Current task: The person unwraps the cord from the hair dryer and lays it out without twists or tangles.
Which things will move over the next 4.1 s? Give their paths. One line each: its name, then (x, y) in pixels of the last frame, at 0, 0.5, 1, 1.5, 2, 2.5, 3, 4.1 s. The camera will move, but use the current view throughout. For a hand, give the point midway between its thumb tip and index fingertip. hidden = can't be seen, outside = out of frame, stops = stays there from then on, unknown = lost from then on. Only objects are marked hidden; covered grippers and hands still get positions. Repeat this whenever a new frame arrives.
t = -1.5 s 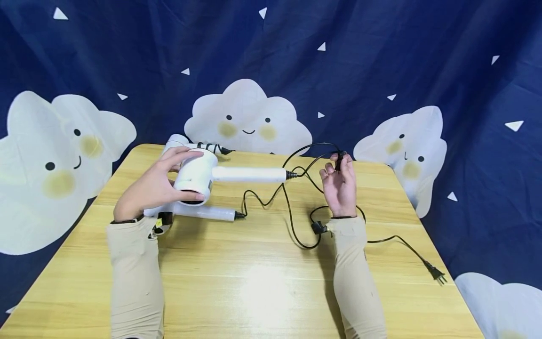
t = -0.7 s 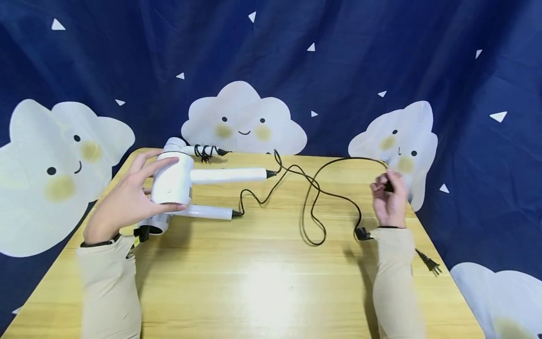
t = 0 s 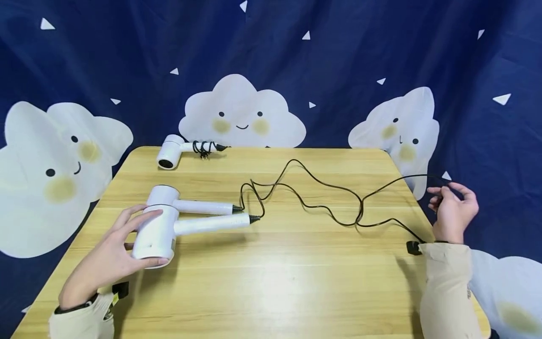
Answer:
white hair dryer with black cord: (180, 227) (182, 241) (180, 242) (180, 237) (183, 225) (184, 217) stops
white hair dryer with black cord: (176, 204) (176, 204) (176, 204) (175, 202) (175, 195) (176, 188) (170, 189) (170, 189)
left hand: (160, 237) (164, 249) (162, 249) (161, 247) (164, 235) (164, 226) (143, 199) (139, 154)
right hand: (447, 185) (422, 225) (412, 236) (401, 233) (391, 219) (389, 213) unknown

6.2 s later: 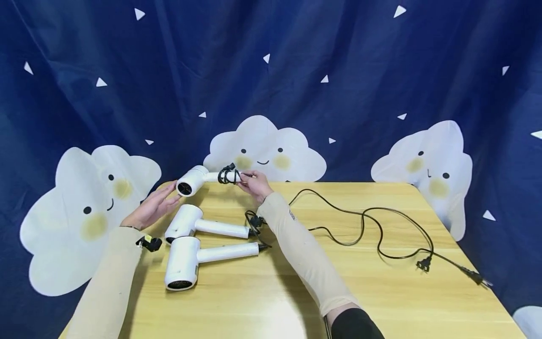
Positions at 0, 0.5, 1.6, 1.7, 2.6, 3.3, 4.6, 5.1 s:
white hair dryer with black cord: (210, 176) (219, 177) (265, 196) (266, 197) (259, 205) (258, 209) (268, 210) (274, 216)
left hand: (173, 186) (181, 186) (236, 200) (240, 200) (251, 210) (252, 214) (262, 218) (268, 223)
right hand: (239, 175) (253, 167) (307, 189) (309, 191) (304, 200) (305, 204) (310, 217) (321, 201)

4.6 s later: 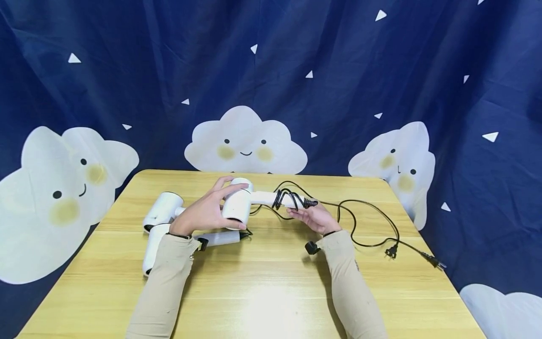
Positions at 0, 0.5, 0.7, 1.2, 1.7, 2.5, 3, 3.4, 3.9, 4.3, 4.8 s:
right hand: (291, 207) (302, 193) (305, 189) (311, 182) (305, 190) (296, 214) (289, 221) (286, 224) (290, 214) (302, 203) (310, 190)

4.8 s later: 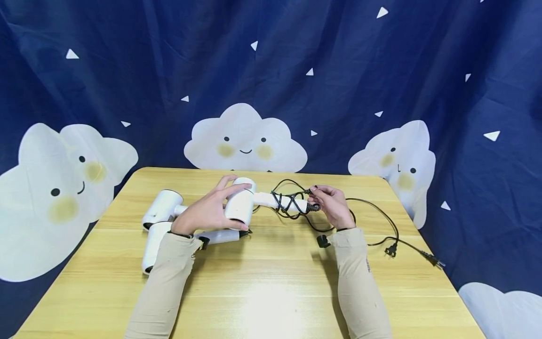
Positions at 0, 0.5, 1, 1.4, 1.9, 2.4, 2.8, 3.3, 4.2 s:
white hair dryer with black cord: (257, 199) (258, 199) (255, 198) (252, 196) (249, 193) (245, 190) stops
left hand: (248, 208) (249, 209) (247, 207) (244, 205) (241, 201) (237, 198) stops
right hand: (310, 189) (313, 185) (315, 180) (314, 178) (310, 181) (305, 192) (299, 202) (296, 216) (297, 211)

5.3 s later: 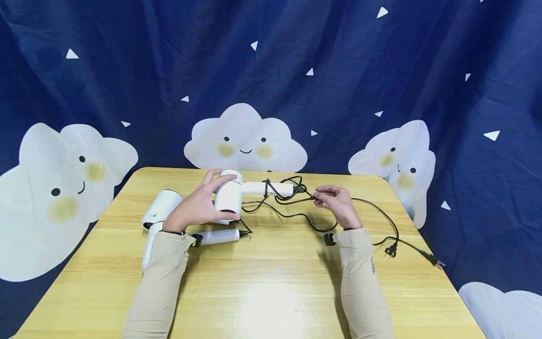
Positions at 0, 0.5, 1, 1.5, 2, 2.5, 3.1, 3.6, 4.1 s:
right hand: (314, 192) (326, 186) (334, 176) (340, 170) (338, 170) (335, 168) (318, 176) (305, 193) (301, 197)

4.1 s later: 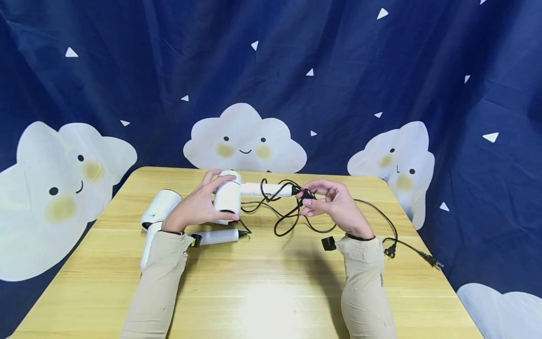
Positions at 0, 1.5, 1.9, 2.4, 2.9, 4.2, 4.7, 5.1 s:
right hand: (301, 198) (310, 213) (318, 200) (330, 187) (337, 175) (340, 166) (335, 169) (325, 176)

